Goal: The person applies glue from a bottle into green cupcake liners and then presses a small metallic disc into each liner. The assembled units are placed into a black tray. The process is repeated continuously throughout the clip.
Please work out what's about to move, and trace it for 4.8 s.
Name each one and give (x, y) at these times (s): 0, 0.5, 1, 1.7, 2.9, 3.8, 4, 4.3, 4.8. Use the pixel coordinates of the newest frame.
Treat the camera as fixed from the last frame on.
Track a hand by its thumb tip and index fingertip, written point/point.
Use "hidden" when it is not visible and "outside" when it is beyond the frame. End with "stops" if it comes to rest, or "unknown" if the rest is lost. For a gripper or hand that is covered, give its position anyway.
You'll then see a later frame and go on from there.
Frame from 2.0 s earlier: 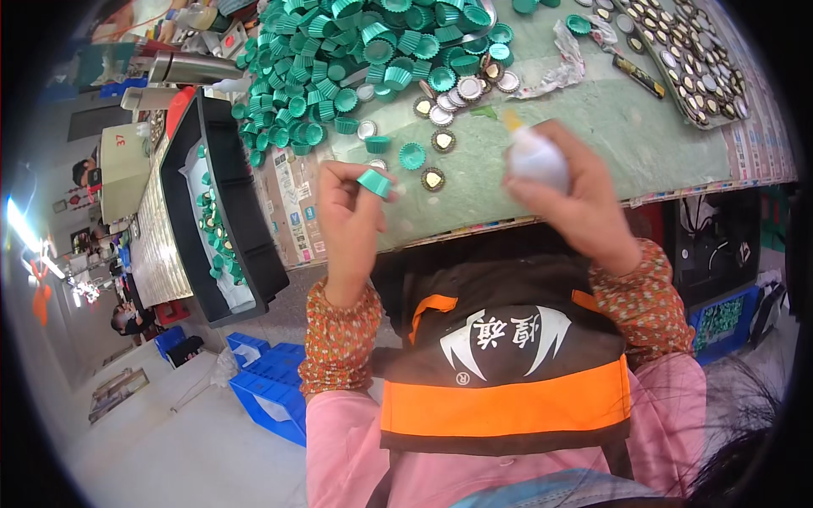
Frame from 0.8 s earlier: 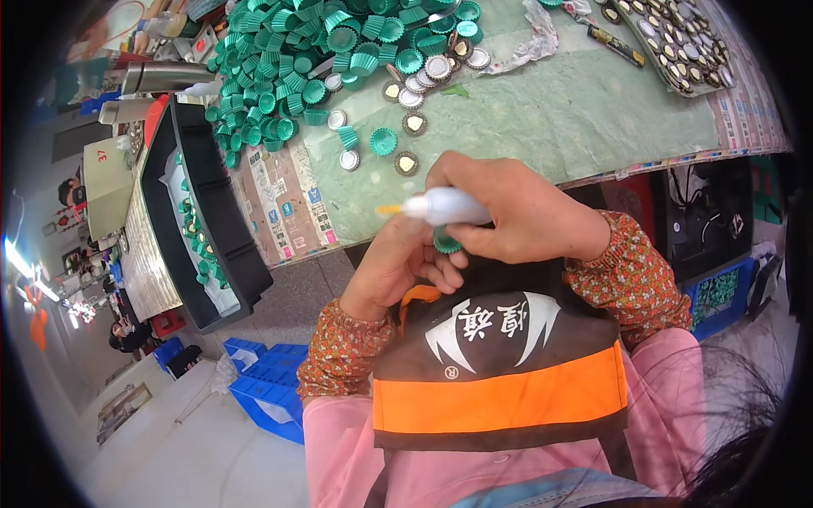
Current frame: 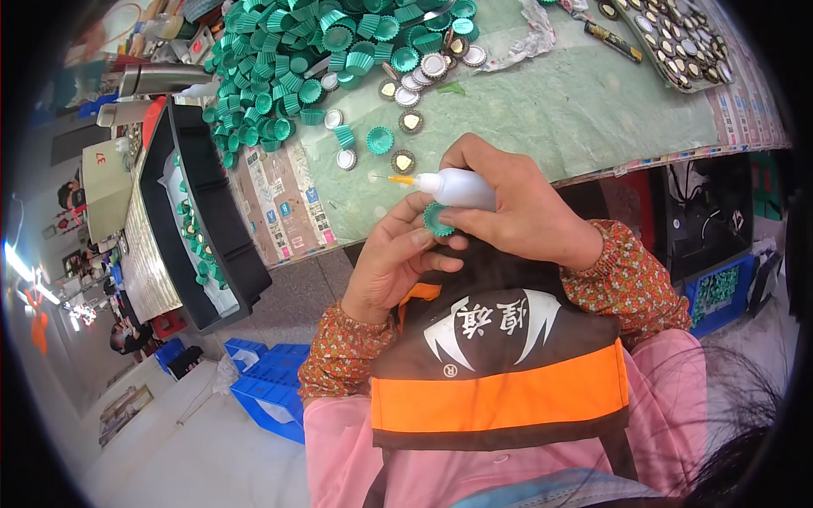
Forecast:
white glue bottle with yellow nozzle: (461, 189) (468, 179) (499, 237) (487, 248) (545, 157) (606, 76) (594, 67) (602, 67) (602, 67)
green cupcake liner: (441, 220) (432, 216) (417, 209) (423, 216) (396, 207) (351, 193) (350, 188) (357, 184) (362, 193)
left hand: (426, 232)/(438, 194) (419, 228)/(434, 187) (410, 226)/(419, 182) (420, 234)/(423, 186) (406, 226)/(384, 190) (369, 209)/(336, 173) (361, 208)/(341, 166) (360, 203)/(349, 160) (363, 211)/(355, 171)
right hand: (455, 210)/(453, 173) (460, 200)/(459, 157) (485, 250)/(488, 215) (473, 256)/(477, 226) (525, 166)/(533, 140) (602, 81)/(605, 59) (593, 72)/(598, 50) (524, 82)/(518, 60) (424, 97)/(401, 88)

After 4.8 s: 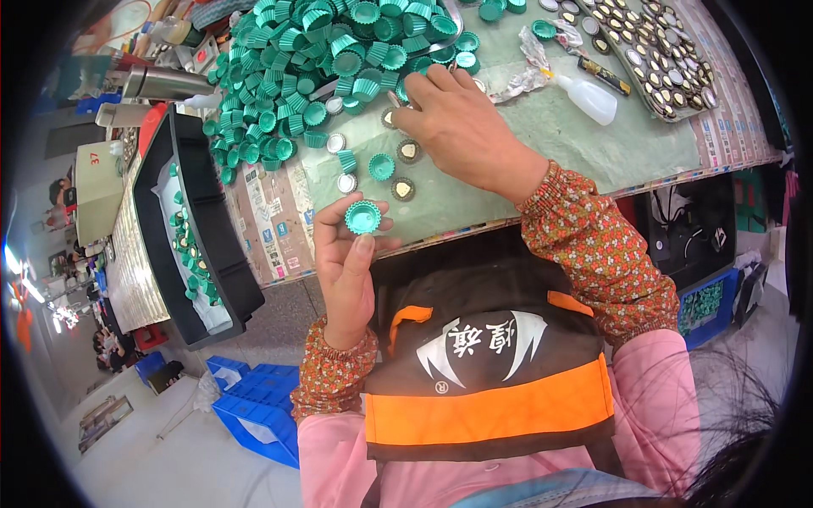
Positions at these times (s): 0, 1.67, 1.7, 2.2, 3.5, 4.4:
green cupcake liner: (363, 217) (407, 226) (409, 226) (413, 234) (422, 244) (424, 247)
brown and gold metallic disc: hidden (481, 174) (481, 176) (425, 238) (427, 247) (426, 248)
left hand: (365, 234)/(356, 195) (393, 240)/(407, 203) (392, 240)/(407, 204) (407, 249)/(414, 210) (421, 244)/(424, 226) (419, 243)/(423, 230)
right hand: (425, 126)/(404, 117) (494, 189)/(494, 164) (493, 190)/(493, 165) (443, 253)/(437, 221) (441, 258)/(443, 240) (449, 235)/(450, 243)

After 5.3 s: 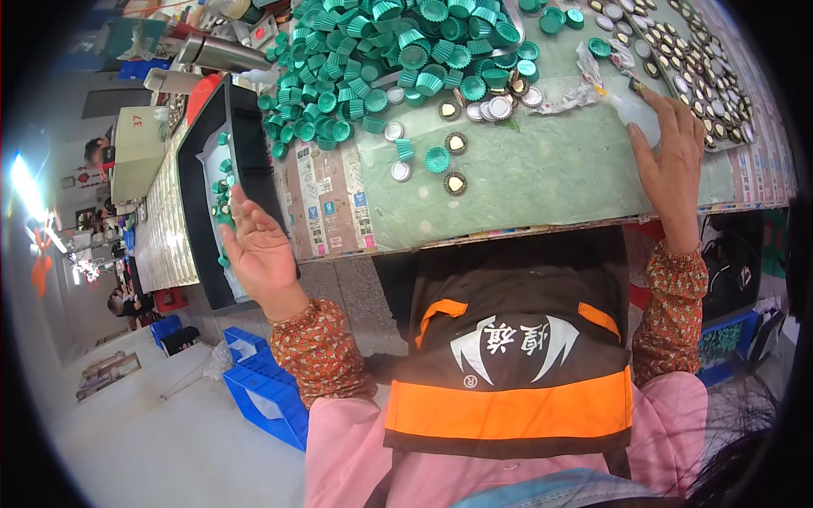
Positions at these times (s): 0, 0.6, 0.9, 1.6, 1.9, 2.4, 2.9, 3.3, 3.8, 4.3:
white glue bottle with yellow nozzle: (639, 119) (644, 120) (621, 110) (484, 184) (464, 218) (534, 179) (511, 250) (496, 262) (494, 262) (505, 252)
green cupcake liner: hidden hidden (353, 149) (458, 216) (457, 245) (441, 209) (432, 225) (435, 232) (441, 237) (435, 240)
left hand: (225, 221)/(231, 192) (351, 143)/(345, 133) (353, 164)/(342, 159) (468, 233)/(449, 194) (422, 248)/(463, 215) (424, 223)/(447, 189) (422, 238)/(431, 197) (428, 247)/(434, 207) (434, 250)/(442, 214) (420, 241)/(445, 234)
right hand: (643, 125)/(650, 93) (636, 136)/(650, 107) (601, 119)/(610, 102) (468, 211)/(475, 169) (465, 239)/(452, 201) (518, 206)/(516, 157) (494, 266)/(497, 231) (485, 271)/(485, 246) (483, 270)/(485, 247) (493, 260)/(495, 234)

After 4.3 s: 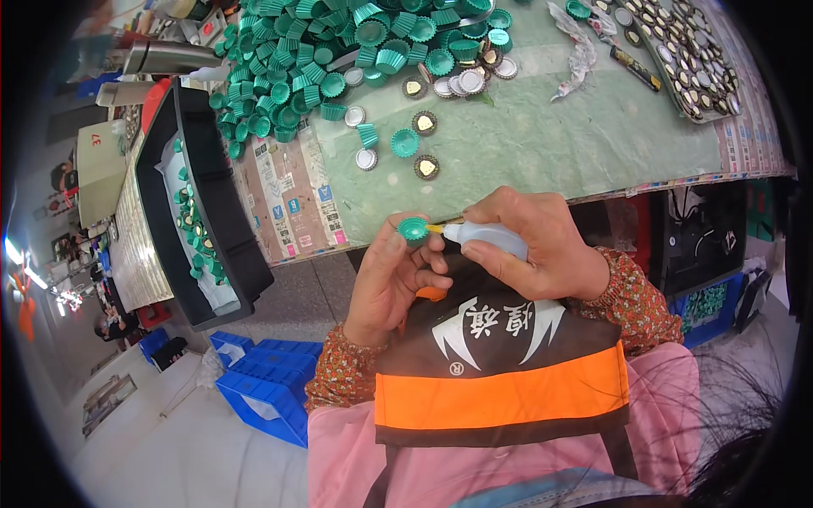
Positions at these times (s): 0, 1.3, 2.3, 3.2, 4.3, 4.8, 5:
white glue bottle with yellow nozzle: (490, 240) (621, 119) (634, 99) stops
green cupcake liner: (412, 230) (392, 220) (394, 205) (420, 213) (432, 217) (433, 227) (437, 228)
brown and gold metallic disc: (504, 67) (504, 67) (506, 68) (529, 154) (458, 222) (447, 229) (444, 229)
left hand: (395, 233)/(421, 222) (407, 233)/(375, 210) (402, 226)/(390, 174) (415, 231)/(418, 179) (416, 225)/(433, 189) (418, 226)/(439, 197) (417, 227)/(442, 200)
right hand: (477, 249)/(478, 221) (623, 117)/(622, 102) (514, 79)/(516, 61) (549, 159)/(539, 145) (473, 238)/(464, 205) (466, 249)/(455, 217) (463, 254)/(457, 221)

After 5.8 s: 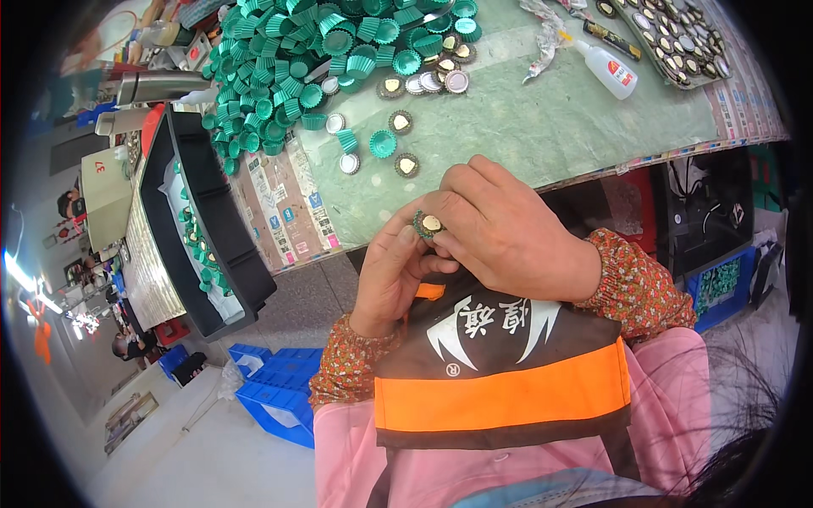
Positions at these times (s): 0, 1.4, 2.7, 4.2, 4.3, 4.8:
white glue bottle with yellow nozzle: (610, 71) (610, 71) (611, 71) (464, 170) (473, 171) (498, 234)
green cupcake liner: (347, 141) (347, 141) (347, 141) (435, 199) (430, 200) (423, 204)
left hand: (408, 225)/(435, 198) (433, 233)/(428, 212) (193, 256)/(201, 217) (425, 213)/(431, 183) (414, 213)/(426, 183) (415, 223)/(420, 177)
right hand: (452, 249)/(451, 218) (447, 239)/(459, 226) (613, 67)/(617, 34) (448, 188)/(457, 148) (457, 191)/(463, 147) (481, 247)/(485, 215)

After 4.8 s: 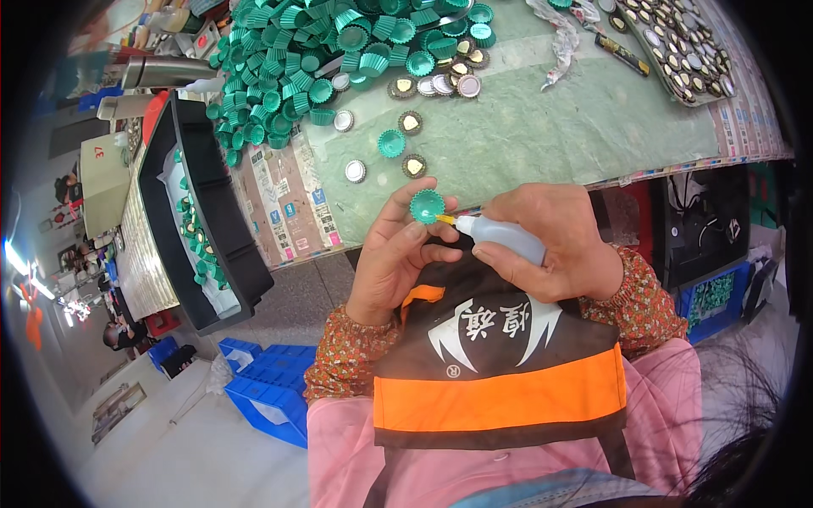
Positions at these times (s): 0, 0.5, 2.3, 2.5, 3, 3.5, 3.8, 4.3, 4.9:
white glue bottle with yellow nozzle: (506, 239) (494, 246) (585, 131) (622, 103) (616, 86) (623, 81) stops
green cupcake liner: (427, 206) (432, 212) (411, 220) (408, 217) (395, 207) (387, 203) (383, 206) (397, 207) (412, 209)
brown and gold metallic disc: (469, 86) (469, 86) (469, 86) (469, 86) (469, 86) (470, 86) (481, 103) (498, 131) (492, 139)
left hand: (420, 224)/(426, 179) (429, 231)/(431, 185) (420, 232)/(402, 204) (423, 230)/(397, 195) (407, 225)/(393, 183) (388, 221)/(384, 177) (381, 223)/(379, 183) (392, 224)/(396, 179) (404, 224)/(412, 181)
right hand: (487, 250)/(493, 219) (477, 254)/(489, 231) (574, 142)/(574, 114) (619, 108)/(617, 88) (614, 83)/(621, 69) (485, 91)/(480, 70) (494, 117)/(484, 106) (520, 137)/(525, 121) (508, 150)/(506, 123)

